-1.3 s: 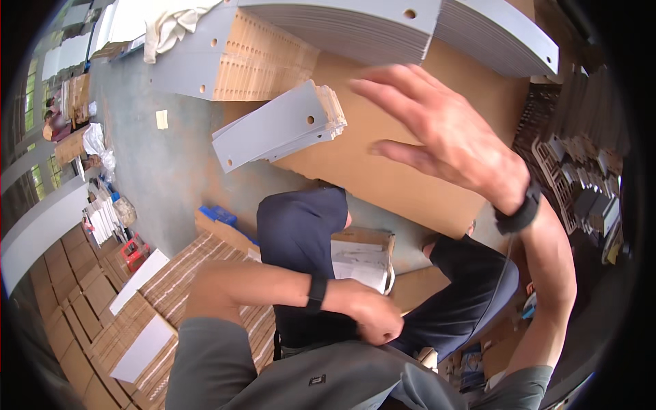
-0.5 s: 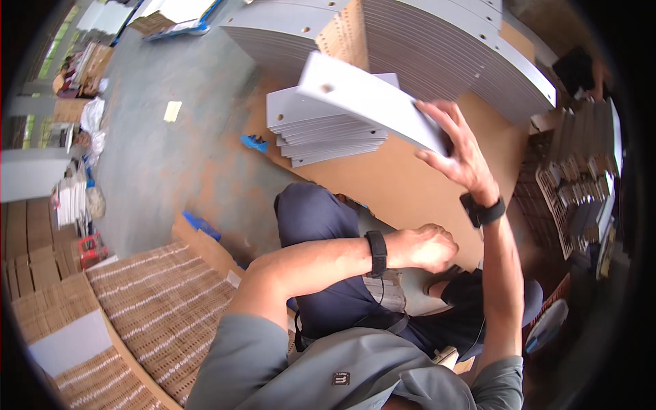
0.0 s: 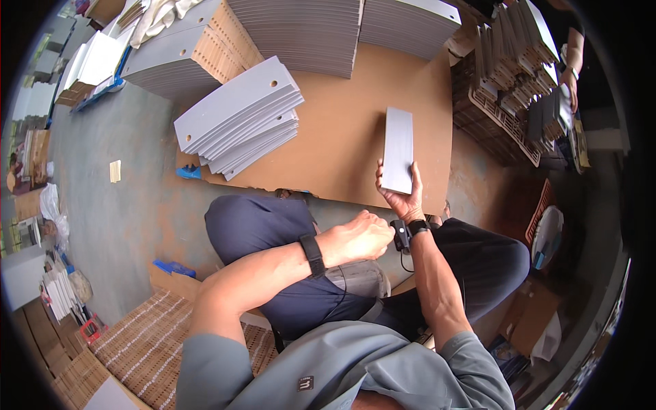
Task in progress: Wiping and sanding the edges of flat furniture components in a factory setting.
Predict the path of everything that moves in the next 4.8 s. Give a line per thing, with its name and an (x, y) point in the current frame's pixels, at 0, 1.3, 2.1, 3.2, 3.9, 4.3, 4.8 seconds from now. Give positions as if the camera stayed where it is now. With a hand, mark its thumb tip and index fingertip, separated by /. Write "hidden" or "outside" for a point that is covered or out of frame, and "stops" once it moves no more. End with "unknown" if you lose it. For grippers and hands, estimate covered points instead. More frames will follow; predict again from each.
grey panel with two holes: (398, 151) (278, 98) (209, 157) (422, 247) (413, 206) (346, 130) (255, 111)
grey panel with two holes: (233, 101) (233, 101) (234, 99) (391, 138) (455, 128) (363, 117) (271, 82)
left hand: (381, 244)/(378, 238) (388, 215)/(381, 204) (258, 149)/(318, 123) (426, 268)/(431, 273) (432, 210)/(428, 218) (387, 131)/(374, 117) (368, 157)/(367, 142)
right hand: (417, 161)/(388, 157) (340, 132)/(343, 75) (276, 86)/(269, 69) (395, 151)/(371, 146) (453, 150)/(431, 150) (377, 172)/(389, 131) (335, 121)/(303, 63)

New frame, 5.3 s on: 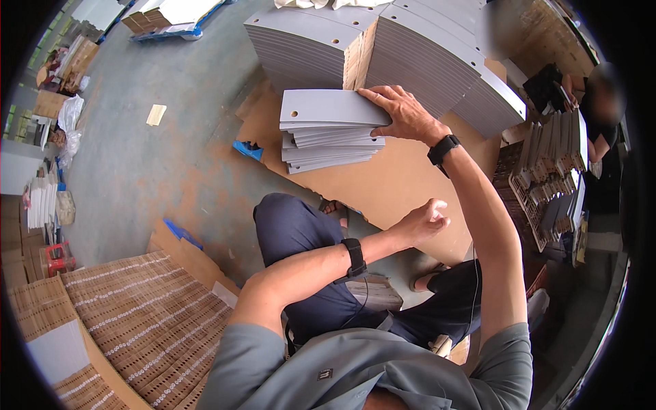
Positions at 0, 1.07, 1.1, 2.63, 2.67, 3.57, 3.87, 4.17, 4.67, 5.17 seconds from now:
grey panel with two holes: (336, 106) (370, 117) stops
translucent plastic box: hidden hidden hidden hidden hidden hidden hidden hidden (318, 327) (350, 351)
left hand: (448, 220)/(441, 205) (444, 226)/(442, 230) (441, 228)/(440, 229) (448, 243)/(448, 243) (459, 242)/(459, 241) unknown
right hand: (374, 136)/(362, 91) (464, 183)/(459, 167) (462, 180)/(458, 163) (510, 288)/(517, 277) (509, 291)/(517, 280) (457, 353)/(460, 343) (484, 344)/(485, 334) (497, 315)/(495, 306) (490, 271)/(486, 262) (448, 236)/(440, 226)

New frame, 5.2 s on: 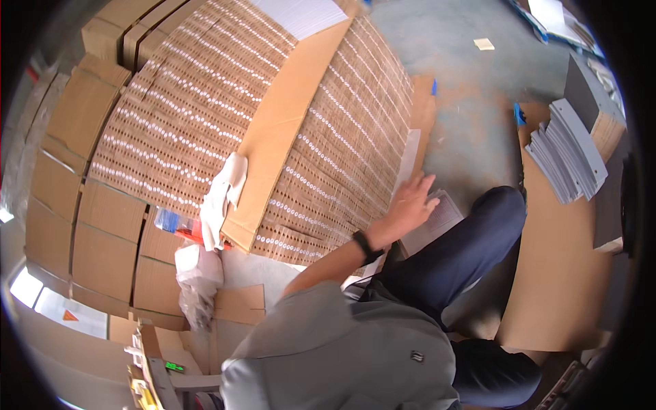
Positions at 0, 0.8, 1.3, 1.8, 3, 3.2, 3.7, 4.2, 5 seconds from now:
white wiping cloth: (222, 198) (314, 229) (374, 189) (517, 398) (503, 368) (495, 397) outside outside (612, 272)
left hand: (435, 202)/(430, 177) (321, 242)/(352, 214) (350, 137)/(348, 118) (513, 383)/(529, 377) (484, 343)/(512, 340) (506, 215)/(520, 201) (389, 206)/(394, 212) (344, 221)/(346, 222) (554, 120)/(569, 99)
right hand: (520, 322)/(526, 311) (529, 380)/(537, 371) (538, 396)/(549, 385) (489, 397)/(519, 373) (506, 359)/(528, 347) (502, 396)/(513, 383) outside outside unknown

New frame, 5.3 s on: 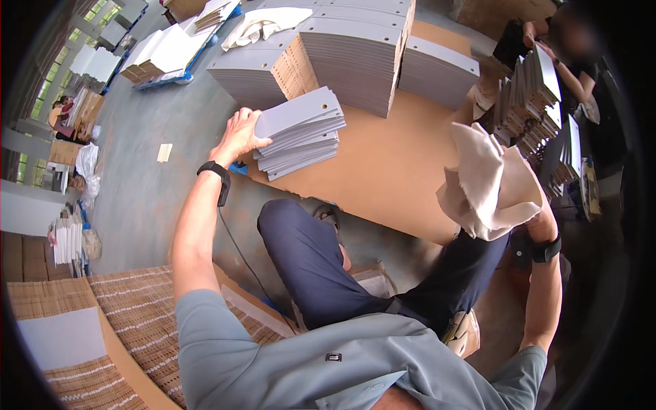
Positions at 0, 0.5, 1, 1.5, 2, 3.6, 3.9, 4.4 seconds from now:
grey panel with two holes: (291, 111) (393, 130) (414, 174) (438, 231) (385, 166) (360, 80) (373, 87) (358, 103)
white wiping cloth: (489, 184) (416, 173) (441, 187) (458, 159) (372, 227) (446, 151) (435, 144) (454, 188)
left hand: (267, 143)/(260, 113) (376, 191)/(348, 149) (401, 164)/(427, 169) (423, 215)/(443, 233) (366, 162)/(394, 177) (279, 113)/(307, 96) (293, 118)/(319, 106) (290, 112)/(321, 98)
right hand: (488, 172)/(480, 147) (418, 160)/(408, 148) (437, 181)/(433, 166) (473, 155)/(475, 149) (384, 252)/(374, 235) (448, 174)/(454, 163) (444, 160)/(447, 152) (443, 214)/(443, 197)

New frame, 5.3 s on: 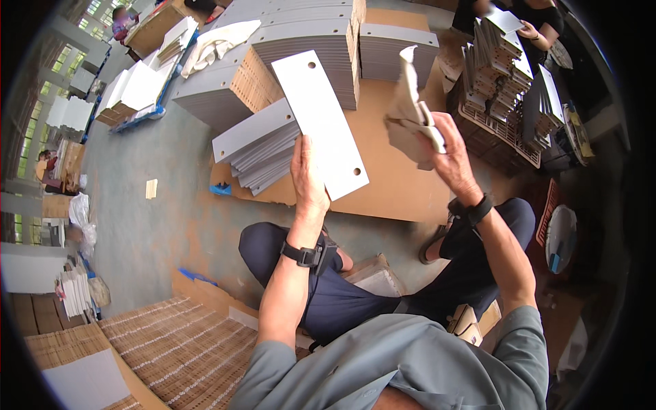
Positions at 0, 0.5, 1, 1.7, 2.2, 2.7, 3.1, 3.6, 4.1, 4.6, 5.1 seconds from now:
grey panel with two holes: (321, 125) (332, 133) (390, 163) (401, 182) (372, 153) (349, 145) (353, 140) (344, 143) (342, 137) (348, 142) (385, 133)
white wiping cloth: (412, 115) (418, 220) (386, 140) (454, 135) (379, 176) (408, 158) (393, 201) (401, 180) (391, 224) (417, 120) (415, 231)
left hand: (304, 137)/(316, 125) (316, 139)/(324, 127) (372, 174)/(398, 178) (376, 172)/(411, 187) (340, 151)/(373, 154) (320, 143)/(365, 138) (335, 150)/(372, 141) (317, 149)/(354, 133) (313, 139)/(354, 128) (321, 145)/(367, 136) (356, 140)/(385, 142)
right hand: (420, 138)/(421, 118) (413, 212)/(399, 204) (385, 170)/(380, 137) (449, 117)/(449, 114) (393, 217)/(378, 204) (408, 179)/(409, 164) (385, 191)/(388, 181) (396, 178)/(400, 168) (393, 241)/(377, 237) (416, 156)/(419, 138) (416, 240)/(409, 230)

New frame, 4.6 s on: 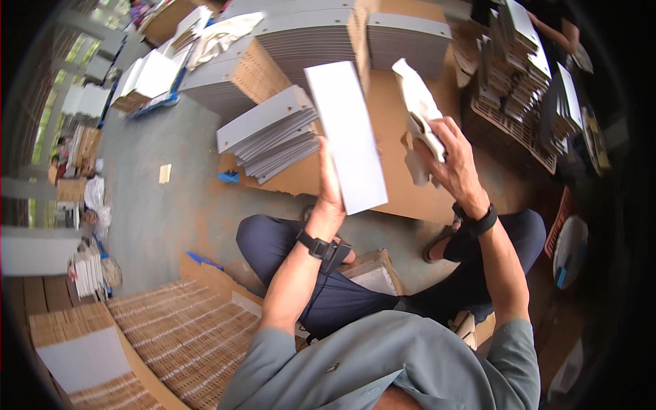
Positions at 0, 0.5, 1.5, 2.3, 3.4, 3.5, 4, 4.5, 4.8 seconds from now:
grey panel with two holes: hidden hidden hidden hidden (257, 122) (257, 122) (272, 93) (342, 168) (348, 176)
grey panel with two holes: (347, 135) (386, 129) (385, 173) (230, 114) (155, 397) stops
white wiping cloth: (420, 115) (416, 230) (420, 236) (386, 223) (391, 220) (391, 218) (384, 182) (382, 176) (383, 156)
left hand: (318, 137)/(369, 130) (355, 133)/(387, 137) (397, 180)/(370, 168) (272, 136)/(210, 116) (249, 193)/(218, 157) (255, 153)/(234, 120) (286, 129)/(256, 107) (323, 153)/(347, 149) (328, 161)/(358, 155)
right hand: (418, 154)/(422, 135) (417, 239)/(410, 229) (414, 253)/(411, 243) (390, 229)/(385, 220) (385, 235)/(379, 224) (389, 234)/(383, 223) (387, 187)/(386, 171) (366, 168)/(374, 157) (374, 167)/(382, 147)

